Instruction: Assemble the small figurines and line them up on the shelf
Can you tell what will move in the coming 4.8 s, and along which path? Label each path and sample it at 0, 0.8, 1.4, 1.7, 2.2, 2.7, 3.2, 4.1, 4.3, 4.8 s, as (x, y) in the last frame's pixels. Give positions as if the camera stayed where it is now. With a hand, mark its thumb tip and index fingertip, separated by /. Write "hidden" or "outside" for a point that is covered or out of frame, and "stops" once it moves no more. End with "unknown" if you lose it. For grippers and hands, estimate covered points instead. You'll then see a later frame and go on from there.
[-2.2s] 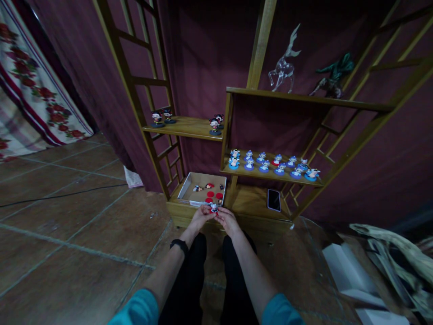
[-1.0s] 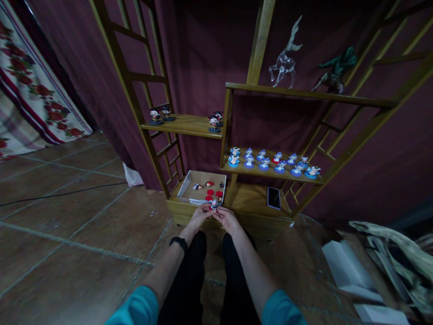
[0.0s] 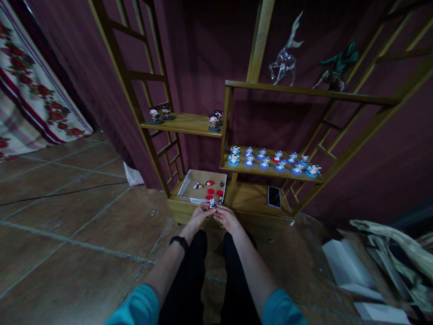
white cat figurine on red base: (213, 205) (215, 205) (215, 205) (215, 206) (215, 207) (214, 207) (212, 206) (199, 185) (190, 162) (191, 111)
left hand: (215, 211)/(213, 207) (215, 211)/(216, 206) (215, 211)/(214, 206) (215, 211)/(215, 205) (217, 213)/(215, 205) (217, 214)/(216, 205) (217, 213)/(214, 206) (204, 191)/(202, 185) (196, 168)/(194, 161) (201, 115)/(196, 113)

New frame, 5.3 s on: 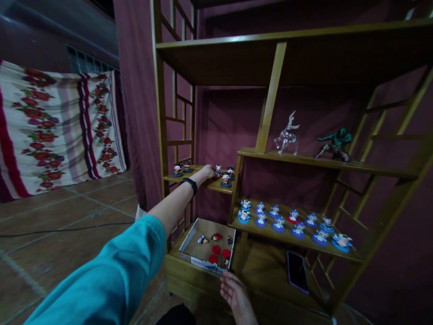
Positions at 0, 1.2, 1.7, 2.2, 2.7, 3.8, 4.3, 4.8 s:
small dark figurine with tan head: (225, 264) (225, 264) (225, 264) (225, 264) (228, 259) (222, 247) (225, 248) (225, 246)
left hand: (221, 178)/(219, 175) (220, 180)/(217, 176) (194, 217)/(197, 208) (219, 253)/(223, 251) (226, 260)/(228, 257) (220, 253)/(219, 247) (219, 256)/(218, 252) unknown
right hand: (229, 280)/(227, 275) (229, 280)/(227, 275) (229, 280)/(227, 277) (224, 278)/(221, 275) (222, 277)/(218, 273) (220, 247)/(222, 246) stops

